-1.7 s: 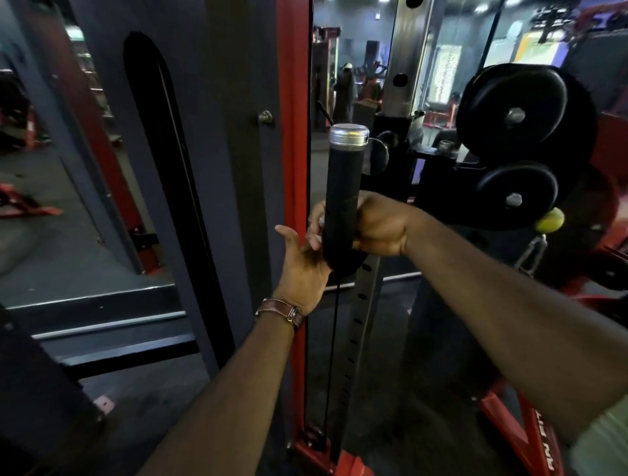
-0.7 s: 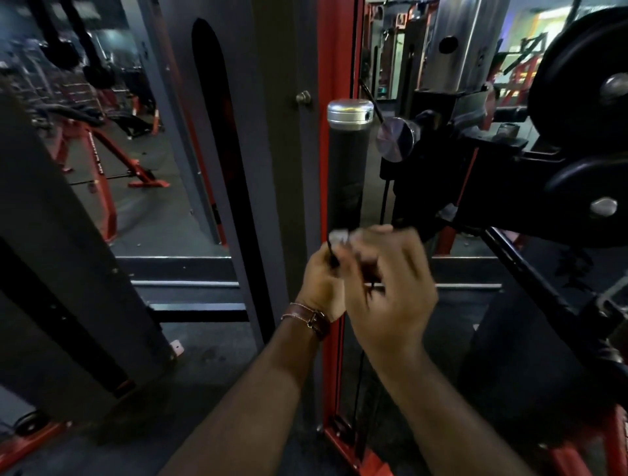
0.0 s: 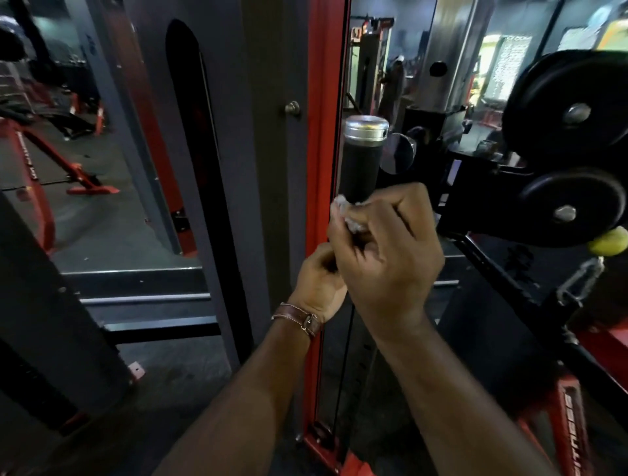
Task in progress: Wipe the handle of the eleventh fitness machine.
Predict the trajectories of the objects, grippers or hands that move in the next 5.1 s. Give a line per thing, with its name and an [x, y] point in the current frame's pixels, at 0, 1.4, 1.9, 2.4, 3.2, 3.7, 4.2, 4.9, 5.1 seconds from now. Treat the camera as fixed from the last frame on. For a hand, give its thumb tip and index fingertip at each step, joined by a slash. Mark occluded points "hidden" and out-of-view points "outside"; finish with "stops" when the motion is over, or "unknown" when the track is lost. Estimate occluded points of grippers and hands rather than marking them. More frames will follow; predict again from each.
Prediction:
crumpled white wet wipe: [343, 209] [363, 250] [374, 212] [355, 224] [371, 228] [375, 194] [330, 188] [336, 210] [333, 152]
left hand: [362, 242]/[362, 247] [347, 214]/[378, 235] [352, 221]/[370, 246] [349, 226]/[369, 247] [344, 230]/[365, 229] [340, 225]/[376, 237] [330, 231]/[370, 242] [365, 214]/[363, 225] [365, 213]/[365, 226]
right hand: [354, 200]/[361, 219] [367, 251]/[370, 236] [375, 209]/[379, 202] [359, 227]/[363, 223] [365, 233]/[355, 221] [377, 197]/[383, 187] [348, 194]/[334, 174] [351, 211]/[358, 206] [346, 168]/[341, 161]

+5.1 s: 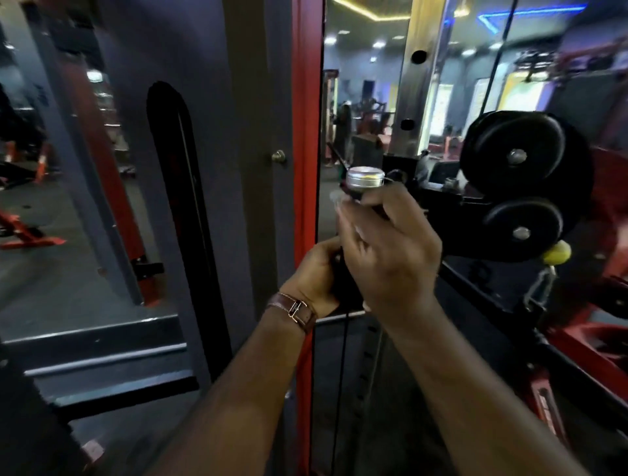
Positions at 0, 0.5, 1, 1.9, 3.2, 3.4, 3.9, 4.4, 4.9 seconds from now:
crumpled white wet wipe: [338, 198] [338, 197] [382, 183] hidden [385, 201] [374, 158] [375, 217] [356, 239] [331, 279]
left hand: [362, 247]/[367, 259] [366, 243]/[368, 260] [362, 209]/[398, 242] [372, 238]/[392, 273] [354, 247]/[375, 261] [344, 258]/[373, 270] [347, 272]/[378, 275] [342, 273]/[371, 282] [339, 276]/[362, 294]
right hand: [351, 211]/[346, 205] [355, 193]/[349, 189] [367, 197]/[372, 214] [375, 219]/[349, 210] [372, 215]/[369, 196] [377, 195]/[362, 180] [376, 242]/[365, 225] [362, 268]/[367, 261] [346, 288]/[344, 282]

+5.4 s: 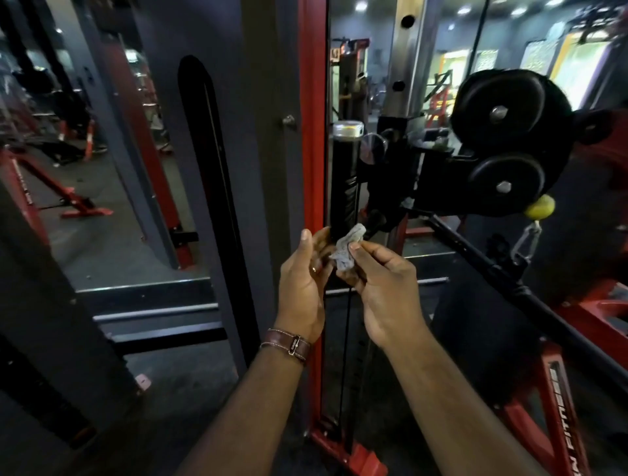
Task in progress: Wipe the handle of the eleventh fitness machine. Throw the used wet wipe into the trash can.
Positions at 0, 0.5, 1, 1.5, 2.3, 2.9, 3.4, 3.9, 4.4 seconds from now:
crumpled white wet wipe: [346, 247] [189, 350] outside hidden hidden hidden hidden hidden hidden
left hand: [314, 238]/[334, 239] [180, 355]/[180, 342] outside unknown
right hand: [351, 249]/[342, 243] [196, 342]/[189, 340] outside unknown

